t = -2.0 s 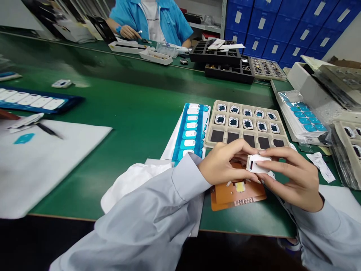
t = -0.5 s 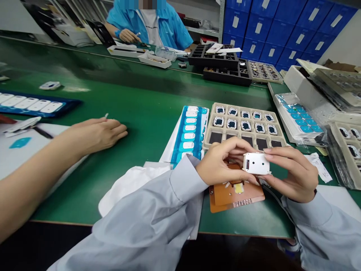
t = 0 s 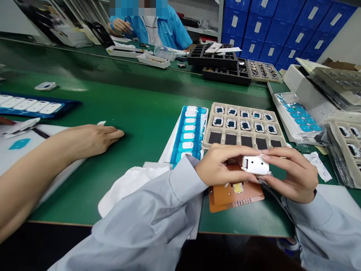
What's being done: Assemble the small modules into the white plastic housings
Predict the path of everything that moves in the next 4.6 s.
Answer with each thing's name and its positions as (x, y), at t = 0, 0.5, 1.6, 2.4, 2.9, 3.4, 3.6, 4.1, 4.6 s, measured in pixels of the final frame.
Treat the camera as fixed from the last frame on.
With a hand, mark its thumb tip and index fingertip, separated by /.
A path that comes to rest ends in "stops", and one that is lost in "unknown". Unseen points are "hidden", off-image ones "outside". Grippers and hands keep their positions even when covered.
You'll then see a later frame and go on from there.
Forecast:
white plastic housing: (256, 164) (255, 163) (259, 170) (253, 178) (258, 172) stops
left hand: (257, 183)/(262, 156) (256, 182)/(266, 163) (256, 180)/(266, 172) (226, 176)/(238, 167) (260, 187)/(259, 165) (258, 185)/(258, 167) (258, 185)/(260, 167) (256, 184)/(260, 168) (256, 183)/(263, 168)
right hand: (262, 170)/(261, 159) (264, 168)/(262, 170) (268, 170)/(267, 166) unknown

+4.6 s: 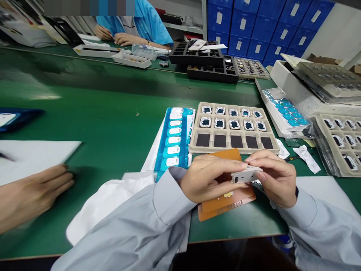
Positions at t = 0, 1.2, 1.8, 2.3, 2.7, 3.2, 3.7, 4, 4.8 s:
right hand: (252, 174)/(251, 163) (254, 175)/(250, 166) (253, 174)/(251, 166) (253, 175)/(251, 167) (252, 174)/(251, 167) (250, 175)/(250, 169) stops

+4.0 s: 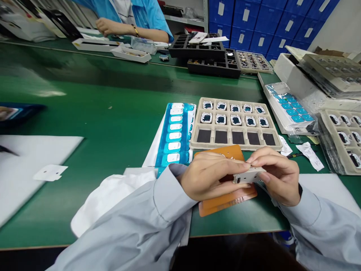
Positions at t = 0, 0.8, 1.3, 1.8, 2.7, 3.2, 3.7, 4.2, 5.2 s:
white plastic housing: (249, 176) (248, 177) (245, 167) (249, 180) (247, 184) stops
left hand: (247, 186)/(251, 172) (247, 190)/(252, 173) (250, 184)/(244, 169) (253, 205)/(262, 164) (250, 195)/(257, 172) stops
right hand: (258, 173)/(252, 166) (254, 171)/(251, 168) (245, 174)/(251, 160) (248, 178)/(243, 165) (241, 188)/(238, 172) (241, 187)/(239, 172) (241, 186)/(239, 173) (242, 184)/(240, 173) (242, 180)/(239, 175)

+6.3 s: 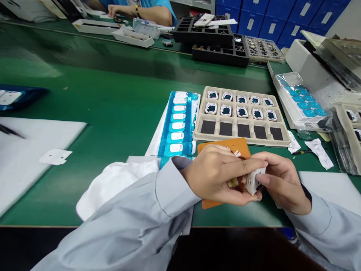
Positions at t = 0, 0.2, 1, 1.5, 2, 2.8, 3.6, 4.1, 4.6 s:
white plastic housing: (256, 181) (256, 181) (256, 181) (256, 182) (256, 182) (256, 183) (261, 167) (257, 171) (237, 167)
left hand: (258, 193)/(266, 166) (257, 192)/(265, 166) (257, 191)/(267, 166) (256, 189)/(267, 167) (256, 191)/(266, 168) (256, 190)/(267, 169) (260, 194)/(275, 155) (257, 172)/(267, 155) (238, 144)/(246, 141)
right hand: (256, 176)/(246, 167) (255, 178)/(248, 170) (251, 181)/(247, 170) (250, 180)/(249, 172) (250, 179)/(248, 172) (253, 179)/(249, 174) (264, 178)/(266, 147) (261, 169)/(259, 151) (239, 153)/(242, 155)

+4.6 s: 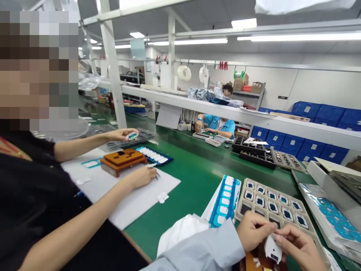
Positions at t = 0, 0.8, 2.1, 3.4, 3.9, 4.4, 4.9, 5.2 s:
white plastic housing: (274, 248) (271, 219) (275, 232) (275, 239) (273, 232) (272, 228) (272, 230) (273, 232)
left hand: (274, 223)/(279, 230) (274, 232)/(278, 209) (278, 241)/(288, 231) (273, 241)/(292, 237) (270, 230)/(285, 227) (271, 247)/(275, 221) (272, 252)/(274, 223) (272, 258)/(275, 226)
right hand: (275, 231)/(276, 241) (285, 217)/(286, 226) (282, 229)/(278, 232) (284, 241)/(276, 234) (282, 246)/(274, 244) (282, 241)/(281, 245) (284, 242)/(281, 246) (284, 245)/(282, 248)

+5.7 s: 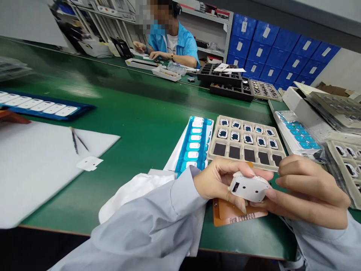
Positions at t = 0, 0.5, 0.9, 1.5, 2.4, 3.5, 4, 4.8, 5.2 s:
white plastic housing: (249, 187) (248, 190) (248, 181) (248, 166) (249, 168) (246, 173) (248, 172) (248, 189) (265, 185)
small grey film piece: hidden hidden hidden hidden (252, 167) (287, 156) hidden hidden hidden
left hand: (245, 225)/(252, 180) (238, 239)/(256, 181) (246, 199)/(261, 169) (248, 164)/(260, 149) (245, 161)/(262, 150) (244, 160)/(262, 158) (247, 160)/(261, 157) (258, 211)/(263, 173) (265, 189)/(265, 183)
right hand: (262, 190)/(262, 197) (260, 195)/(260, 191) (261, 201)/(258, 189) (253, 165)/(250, 166) (258, 170)/(252, 176) (289, 158)/(292, 155) (262, 184)/(262, 187) (262, 204)/(259, 198) (270, 199)/(272, 192)

